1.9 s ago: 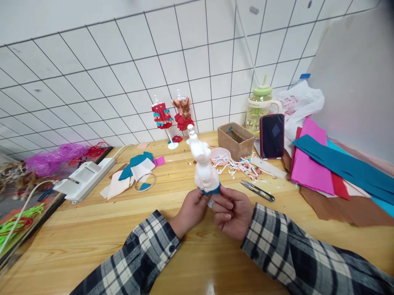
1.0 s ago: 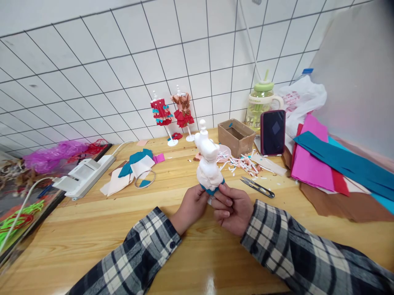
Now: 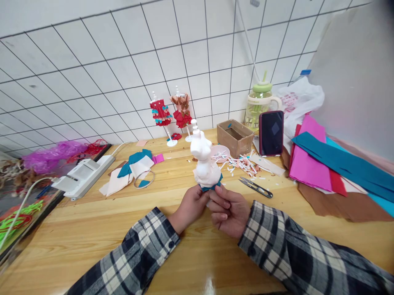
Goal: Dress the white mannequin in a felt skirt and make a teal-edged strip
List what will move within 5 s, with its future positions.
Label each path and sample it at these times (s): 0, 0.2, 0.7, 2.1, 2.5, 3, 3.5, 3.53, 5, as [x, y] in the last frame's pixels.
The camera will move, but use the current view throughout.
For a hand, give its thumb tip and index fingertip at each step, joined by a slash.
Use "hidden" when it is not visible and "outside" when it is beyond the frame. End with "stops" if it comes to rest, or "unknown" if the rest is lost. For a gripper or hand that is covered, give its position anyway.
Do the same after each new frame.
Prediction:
left hand: [215, 192]/[217, 200] [214, 191]/[218, 193] [212, 190]/[215, 195] [214, 191]/[216, 189] [212, 188]/[213, 190] [213, 188]/[214, 185] [213, 191]/[213, 189] [213, 191]/[214, 189] [211, 190]/[213, 193]
right hand: [216, 188]/[221, 195] [217, 186]/[224, 197] [219, 183]/[222, 194] [216, 190]/[222, 194] [223, 186]/[223, 193] [221, 179]/[218, 188] [220, 179]/[219, 187] [220, 179]/[220, 188] [219, 182]/[217, 190]

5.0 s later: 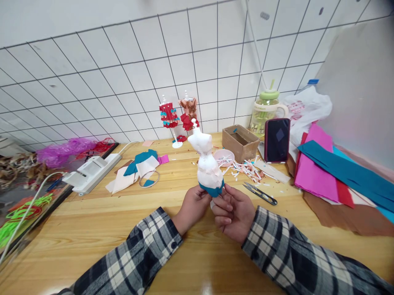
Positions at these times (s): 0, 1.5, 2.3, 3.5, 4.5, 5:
white mini mannequin with pink and teal skirt: [207, 167] [207, 167] [205, 166] [199, 156] stops
left hand: [215, 193]/[217, 196] [215, 192]/[218, 191] [215, 190]/[217, 190] [206, 183]/[209, 179] [207, 182]/[211, 178] [210, 186]/[209, 180]
right hand: [224, 185]/[223, 193] [233, 171]/[230, 172] [223, 189]/[224, 190] [208, 194]/[205, 190] [208, 199]/[205, 200] [207, 198]/[206, 202]

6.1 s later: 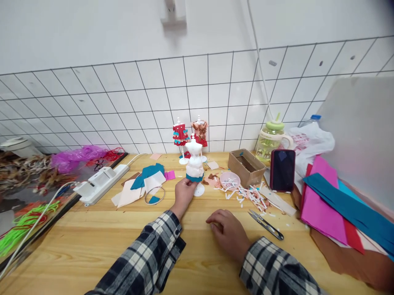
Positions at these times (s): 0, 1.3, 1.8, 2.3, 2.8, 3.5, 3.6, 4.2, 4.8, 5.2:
teal felt strip: [138, 183] hidden hidden [217, 209] [219, 224] [204, 227] [202, 219] [203, 213] [205, 218] [205, 218]
pale pink fabric strip: [155, 180] [146, 181] [161, 188] [181, 197] [166, 207] stops
black thread snips: [267, 225] [267, 225] [267, 225] [267, 225] [267, 225] [267, 225] [267, 225] [267, 225] [260, 220] [255, 216]
left hand: [198, 182]/[197, 183] [138, 179]/[136, 181] unknown
right hand: [215, 227]/[208, 225] [219, 224]/[212, 222] [215, 221]/[214, 205] [223, 209]/[221, 215] [224, 214]/[221, 210] [214, 239]/[207, 231] [217, 236]/[210, 233] [223, 222]/[219, 213] [252, 210]/[256, 211] [256, 215]/[260, 215]

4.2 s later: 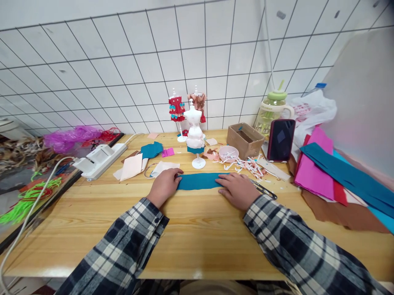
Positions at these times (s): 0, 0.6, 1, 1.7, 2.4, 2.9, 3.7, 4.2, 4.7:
pale pink fabric strip: [164, 169] [164, 169] [164, 169] [164, 169] [157, 159] [166, 159] stops
black thread snips: [263, 189] [255, 185] [250, 183] [232, 178] [214, 174] stops
thin roll of white tape: [153, 170] [153, 170] [153, 170] [153, 170] [147, 165] [180, 174] [218, 188] [156, 168] [156, 166]
left hand: [180, 177]/[183, 173] [215, 212]/[219, 193] [215, 211]/[219, 191] [217, 204]/[218, 189] [148, 163]/[148, 166] [173, 171]/[173, 166] [213, 204]/[214, 205] [159, 167]/[157, 166] [159, 170]/[158, 172]
right hand: [220, 188]/[216, 181] [247, 178]/[251, 179] [251, 182]/[255, 182] [215, 174]/[213, 169] [216, 188]/[212, 175] [214, 183]/[210, 172] [216, 179]/[212, 169] [220, 183]/[211, 178] [219, 183]/[211, 180]

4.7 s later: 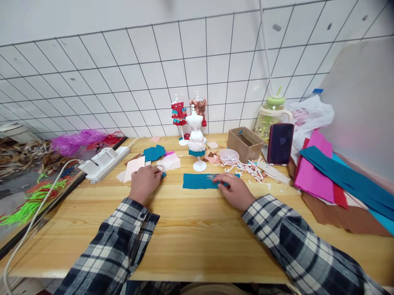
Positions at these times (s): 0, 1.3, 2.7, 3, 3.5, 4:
teal felt strip: [207, 182] [185, 195] [173, 166] [173, 166] [173, 166] [171, 161]
pale pink fabric strip: [169, 162] [154, 153] [207, 178] [210, 178] [210, 178] [205, 178]
black thread snips: [214, 176] [196, 190] [178, 167] [178, 167] [178, 167] [173, 165]
thin roll of white tape: [158, 169] [142, 155] [165, 167] [160, 170] [150, 175] [139, 181]
left hand: [162, 172]/[160, 174] [149, 157]/[144, 153] [166, 172]/[165, 167] [157, 175]/[148, 166] [164, 170]/[158, 169] [171, 168]/[167, 169]
right hand: [220, 185]/[212, 182] [204, 205]/[199, 192] [226, 179]/[224, 168] [211, 200]/[208, 199] [251, 172]/[245, 167] [219, 191]/[214, 187]

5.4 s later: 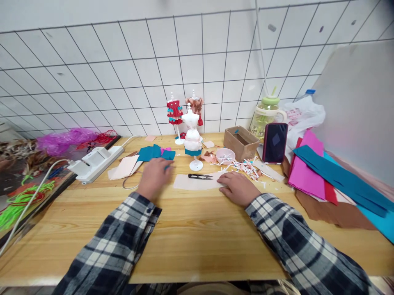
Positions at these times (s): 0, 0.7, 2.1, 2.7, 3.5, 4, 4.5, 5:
teal felt strip: [168, 159] [163, 167] stops
black thread snips: [199, 176] [199, 176] [209, 174] [207, 178] [206, 177] [210, 178] stops
thin roll of white tape: [132, 182] [132, 182] [179, 184] [184, 182] [192, 179] [178, 174] [202, 187] [205, 180]
left hand: [172, 169]/[173, 165] [190, 191]/[192, 187] [187, 193]/[193, 186] [175, 179]/[172, 174] [197, 184]/[199, 170] [189, 186]/[190, 166] [202, 200]/[201, 171] [204, 198]/[200, 176]
right hand: [220, 188]/[217, 183] [216, 191]/[212, 183] [214, 177]/[215, 175] [213, 181]/[210, 178] [214, 185]/[209, 177] [221, 183]/[219, 183] [204, 193]/[203, 179] [206, 192]/[209, 184]

